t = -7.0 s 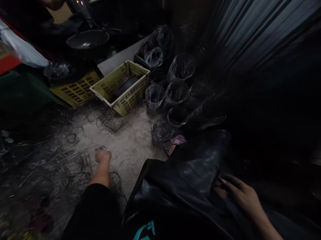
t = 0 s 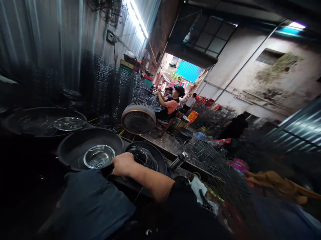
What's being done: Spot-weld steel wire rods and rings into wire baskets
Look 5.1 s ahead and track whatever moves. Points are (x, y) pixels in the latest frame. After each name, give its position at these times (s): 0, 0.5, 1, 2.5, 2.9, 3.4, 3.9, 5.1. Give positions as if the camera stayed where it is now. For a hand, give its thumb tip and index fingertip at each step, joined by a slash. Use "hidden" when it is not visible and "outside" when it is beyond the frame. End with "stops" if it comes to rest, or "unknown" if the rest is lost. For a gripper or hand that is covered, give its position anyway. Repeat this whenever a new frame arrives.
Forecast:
bent steel wire rods: hidden hidden (20, 176) outside outside outside outside outside
right hand: (114, 173)/(115, 169) (110, 161)/(111, 159) (27, 164)/(42, 160) outside outside outside outside outside

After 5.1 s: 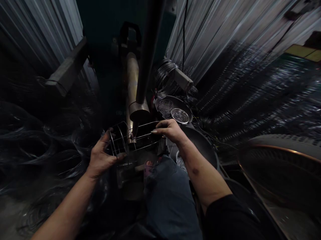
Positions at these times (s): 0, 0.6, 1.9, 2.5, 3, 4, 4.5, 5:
round steel wire basket: (121, 141) (121, 141) (129, 210) (119, 183) (123, 171) (123, 151) (122, 144) (122, 143)
bent steel wire rods: (146, 135) (145, 132) hidden (142, 180) (150, 152) (150, 137) (149, 131) (150, 131)
left hand: (126, 152)/(112, 129) (128, 150)/(115, 129) (105, 224)/(104, 191) (124, 199)/(112, 172) unknown
right hand: (152, 132)/(155, 132) (152, 128)/(155, 128) (135, 188)/(139, 190) (136, 159)/(139, 158) (143, 147)/(144, 149) (141, 131)/(143, 134) (141, 128)/(143, 131) (142, 126)/(144, 129)

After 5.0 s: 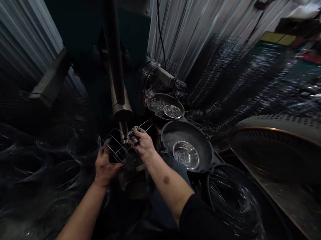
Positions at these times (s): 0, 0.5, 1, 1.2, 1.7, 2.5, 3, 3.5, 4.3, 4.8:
round steel wire basket: (116, 145) (116, 144) (116, 148) (115, 149) (113, 145) (113, 143) (115, 144) (117, 180) (133, 222) (144, 229)
bent steel wire rods: (141, 130) (142, 130) (141, 132) (141, 131) (137, 127) (137, 125) (137, 124) (131, 145) hidden hidden
left hand: (125, 157)/(111, 139) (127, 156)/(111, 139) (127, 158)/(110, 140) (127, 159)/(108, 142) (123, 156)/(109, 143) (125, 153)/(110, 140) (127, 152)/(112, 141) (119, 198)/(108, 181) unknown
right hand: (132, 126)/(135, 128) (132, 125)/(136, 128) (137, 129)/(139, 133) (141, 131)/(144, 133) (132, 126)/(137, 129) (131, 123)/(135, 126) (131, 123)/(135, 125) (129, 158)/(131, 154) (139, 213)/(138, 208) (154, 191)/(148, 176)

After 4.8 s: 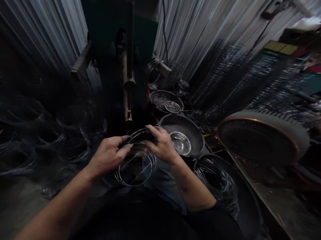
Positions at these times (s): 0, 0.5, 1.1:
round steel wire basket: (135, 160) (126, 151) (129, 156)
left hand: (133, 145)/(135, 141) (121, 129)/(123, 120) (123, 116)/(125, 119)
right hand: (144, 142)/(142, 131) (132, 124)/(128, 124) (134, 115)/(132, 116)

